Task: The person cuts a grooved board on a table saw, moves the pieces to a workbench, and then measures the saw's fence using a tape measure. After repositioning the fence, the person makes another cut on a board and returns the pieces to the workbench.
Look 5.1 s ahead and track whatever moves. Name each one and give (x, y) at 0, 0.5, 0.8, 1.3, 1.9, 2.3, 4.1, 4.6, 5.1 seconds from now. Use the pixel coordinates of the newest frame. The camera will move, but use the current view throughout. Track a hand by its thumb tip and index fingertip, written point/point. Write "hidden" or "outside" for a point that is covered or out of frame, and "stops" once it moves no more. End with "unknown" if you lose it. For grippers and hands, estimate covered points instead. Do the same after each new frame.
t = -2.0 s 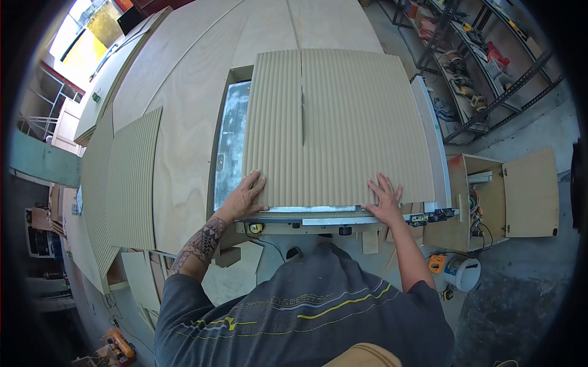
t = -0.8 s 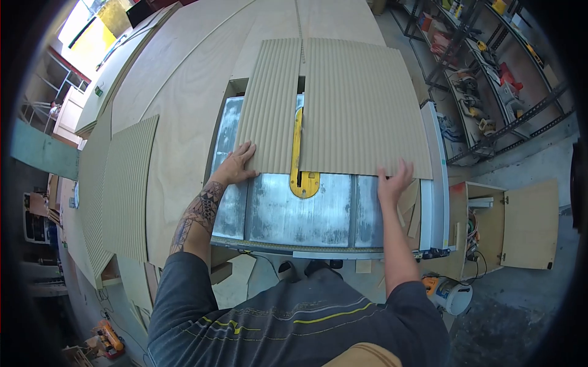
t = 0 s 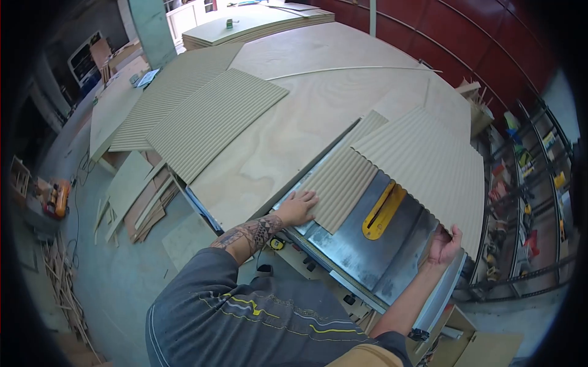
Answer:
wide grooved board: (432, 170) (260, 120) (221, 130) (226, 128) stops
narrow grooved strip: (347, 179) (325, 178) (309, 192) (325, 208) (384, 361) outside outside hidden hidden
left hand: (312, 217)/(317, 197) (273, 251)/(276, 231) (257, 252)/(256, 236) (278, 241)/(287, 245) (305, 354)/(316, 346) outside outside outside outside
right hand: (456, 225)/(448, 221) (259, 150)/(260, 144) (181, 181)/(180, 188) (235, 274)/(245, 264) outside outside outside (332, 356)/(334, 352) (290, 284)/(288, 282)

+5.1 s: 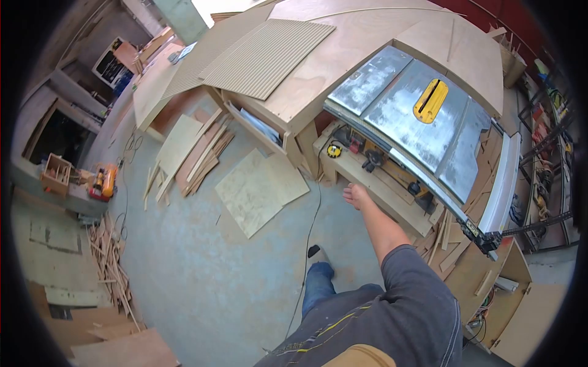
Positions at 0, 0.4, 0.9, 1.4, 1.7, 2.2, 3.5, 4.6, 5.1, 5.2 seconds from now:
yellow tape measure: (334, 150) (334, 150) (334, 150) (342, 164) (349, 174) (388, 123) (351, 65) (362, 71) (366, 74) (367, 74)
silver table saw fence: (503, 183) (503, 183) (503, 183) (503, 183) (503, 183) (503, 183) (503, 183) (510, 166) stops
left hand: (277, 333)/(278, 332) (244, 259)/(245, 259) (329, 183)/(325, 174) (337, 160)/(341, 155) (349, 173)/(352, 170) (395, 118)/(400, 116) (352, 70)/(350, 71) (366, 71)/(365, 72) (371, 74)/(369, 75) (373, 74)/(371, 75)
right hand: (349, 183)/(347, 186) (352, 146)/(353, 142) (420, 228)/(418, 227) (445, 217)/(439, 209) (381, 210)/(378, 213) (413, 139)/(414, 142) (494, 188)/(491, 190) (406, 185)/(408, 188) stops

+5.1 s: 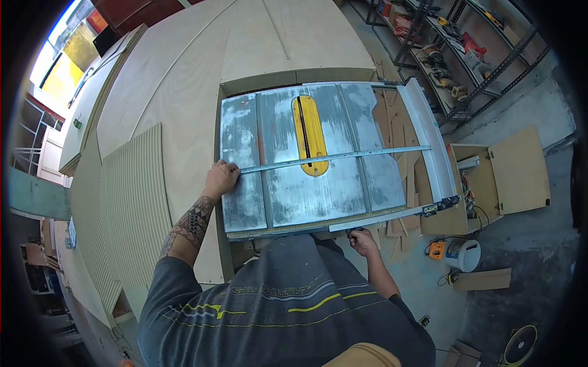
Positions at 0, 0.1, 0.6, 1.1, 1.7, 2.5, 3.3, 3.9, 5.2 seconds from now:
yellow tape measure: (231, 172) (233, 170) (234, 169) (239, 169) (243, 167) (248, 167) stops
left hand: (237, 171)/(236, 170) (239, 170)/(238, 169) (240, 169)/(238, 168) (244, 167)/(244, 167) (249, 163)/(247, 164) (253, 164)/(252, 164) stops

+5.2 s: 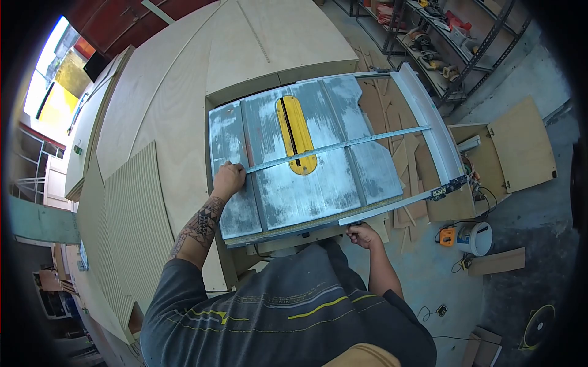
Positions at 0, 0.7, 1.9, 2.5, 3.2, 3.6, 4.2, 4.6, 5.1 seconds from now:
wide grooved board: (138, 216) (138, 216) (138, 216) (138, 216) (138, 216) (138, 216) (138, 216) (154, 222) (154, 222)
large grooved board: (95, 239) (95, 239) (95, 239) (95, 239) (95, 239) (95, 239) (95, 239) (89, 285) (85, 289)
yellow tape measure: (239, 172) (249, 200) (293, 287) (277, 292) (291, 277) (260, 245) hidden hidden hidden
left hand: (243, 170)/(242, 170) (257, 199)/(252, 197) (303, 286)/(295, 283) (280, 297)/(274, 291) (296, 280)/(287, 273) (272, 242)/(261, 240) (160, 319)/(166, 316) (127, 306)/(131, 301) (111, 308)/(110, 306)
right hand: (347, 231)/(349, 230) (373, 226)/(370, 225) (379, 211)/(367, 216) (358, 238)/(351, 241) (308, 268)/(309, 272) (335, 263)/(336, 265) (199, 308)/(193, 299) (157, 292)/(141, 286) (142, 291)/(128, 284)

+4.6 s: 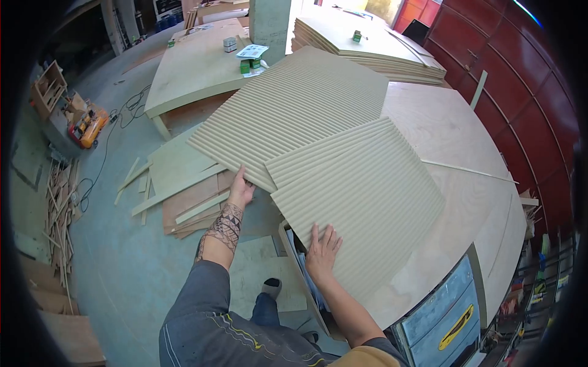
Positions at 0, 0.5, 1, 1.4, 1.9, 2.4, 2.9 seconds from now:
wide grooved board: (367, 206) (369, 209) (399, 226) (360, 202) (416, 175) stops
medium grooved board: (326, 150) (333, 145) (343, 192) (407, 143) hidden hidden hidden
large grooved board: (294, 110) (288, 102) (286, 91) (348, 116) (380, 269) (378, 300) (368, 267)
left hand: (245, 166)/(248, 167) (231, 130)/(230, 127) (197, 78)/(199, 79) (271, 119)/(273, 109) (354, 316)/(357, 304) (356, 332)/(361, 330) (284, 299)/(266, 280)
right hand: (312, 250)/(319, 226) (326, 242)/(331, 216) (376, 298)/(371, 276) (287, 209)/(299, 189) (380, 321)/(359, 305) (376, 346)/(373, 340) (384, 335)/(384, 332)

